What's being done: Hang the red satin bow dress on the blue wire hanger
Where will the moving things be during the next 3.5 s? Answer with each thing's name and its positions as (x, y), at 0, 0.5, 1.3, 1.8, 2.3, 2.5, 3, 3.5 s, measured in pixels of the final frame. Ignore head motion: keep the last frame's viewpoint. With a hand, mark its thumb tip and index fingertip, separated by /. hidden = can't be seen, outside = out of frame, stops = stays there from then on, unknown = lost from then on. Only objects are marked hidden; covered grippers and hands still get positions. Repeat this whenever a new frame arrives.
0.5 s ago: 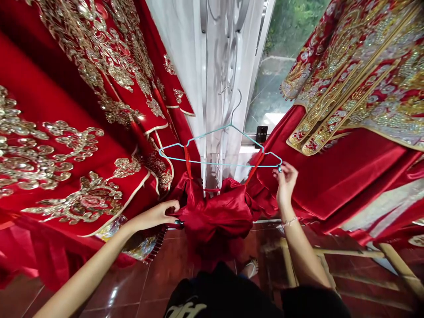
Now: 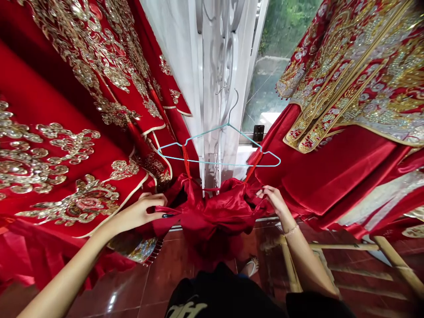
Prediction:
red satin bow dress: (215, 216) (214, 214) (219, 209) (208, 206) (213, 203) (214, 201) (217, 206) (219, 206)
left hand: (168, 213)/(160, 214) (160, 191)/(161, 190) (172, 154)/(173, 157) (180, 148)/(182, 139) (175, 157)/(183, 142) (172, 182)/(176, 173) (176, 177)/(174, 177) (178, 161)/(176, 162)
right hand: (261, 190)/(260, 193) (267, 191)/(268, 177) (273, 157)/(275, 150) (266, 161)/(259, 149) (269, 164)/(267, 146) (277, 162)/(282, 149) (265, 156)/(264, 157) (265, 137)/(267, 134)

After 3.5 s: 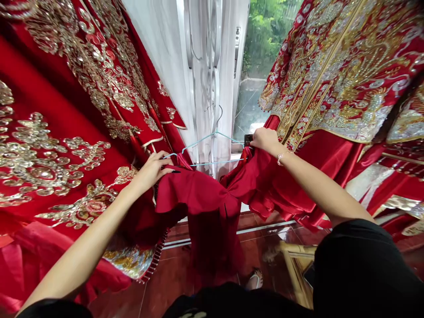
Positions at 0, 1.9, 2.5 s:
right hand: (251, 143)/(253, 141) (247, 160)/(237, 155) (246, 166)/(249, 148)

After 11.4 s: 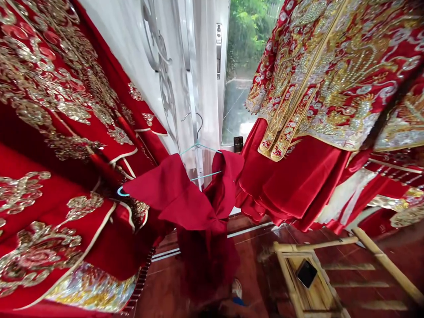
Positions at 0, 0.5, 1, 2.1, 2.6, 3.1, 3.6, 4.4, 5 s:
red satin bow dress: (199, 216) (199, 216) (201, 203) (205, 213) (206, 211) (201, 219) (201, 240) (213, 254) (210, 280)
blue wire hanger: (197, 163) (197, 163) (197, 163) (197, 163) (196, 163) (197, 170) (198, 158) (201, 159) (217, 159)

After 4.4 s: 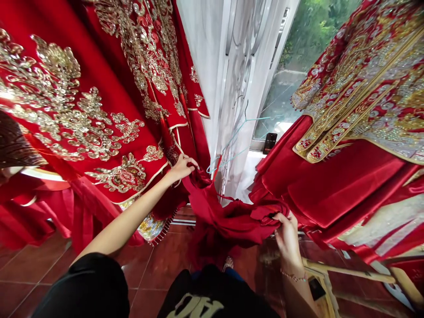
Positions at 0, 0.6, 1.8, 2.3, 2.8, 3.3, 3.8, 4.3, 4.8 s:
red satin bow dress: (229, 223) (225, 237) (233, 224) (228, 228) (220, 238) (221, 232) (224, 230) (220, 232) (218, 232)
blue wire hanger: (235, 141) (251, 143) (251, 134) (246, 144) (238, 144) stops
left hand: (192, 169)/(198, 168) (216, 164)/(220, 163) (228, 165)/(229, 169) (208, 178)/(200, 189) (171, 242)/(173, 243) (175, 232)/(181, 231) (194, 216)/(190, 217) (194, 202)/(185, 205) (192, 202)/(191, 204)
right hand: (273, 215)/(280, 217) (272, 240)/(279, 236) (276, 214)/(277, 205) (276, 211)/(279, 207) (264, 202)/(266, 193) (259, 198)/(265, 192) (259, 196)/(264, 192) (269, 197)/(273, 202) (256, 199)/(266, 193)

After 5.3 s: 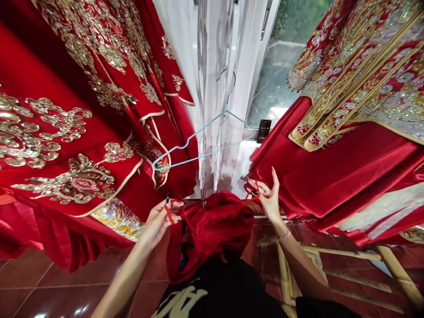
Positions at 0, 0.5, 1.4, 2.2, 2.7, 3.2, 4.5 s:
red satin bow dress: (212, 231) (225, 204) (214, 214) (210, 211) (214, 209) (214, 210) (213, 195)
blue wire hanger: (215, 134) (217, 134) (223, 136) (229, 137) (222, 138) (224, 134) (224, 134)
left hand: (176, 198)/(177, 202) (155, 204)/(156, 206) (155, 175)/(151, 180) (185, 137)/(186, 140) (169, 159)/(181, 156) (180, 206)/(171, 207) (173, 136)/(175, 132)
right hand: (254, 191)/(269, 169) (267, 135)/(280, 117) (260, 146)/(257, 145) (270, 139)/(269, 144) (266, 149)/(261, 146) unknown

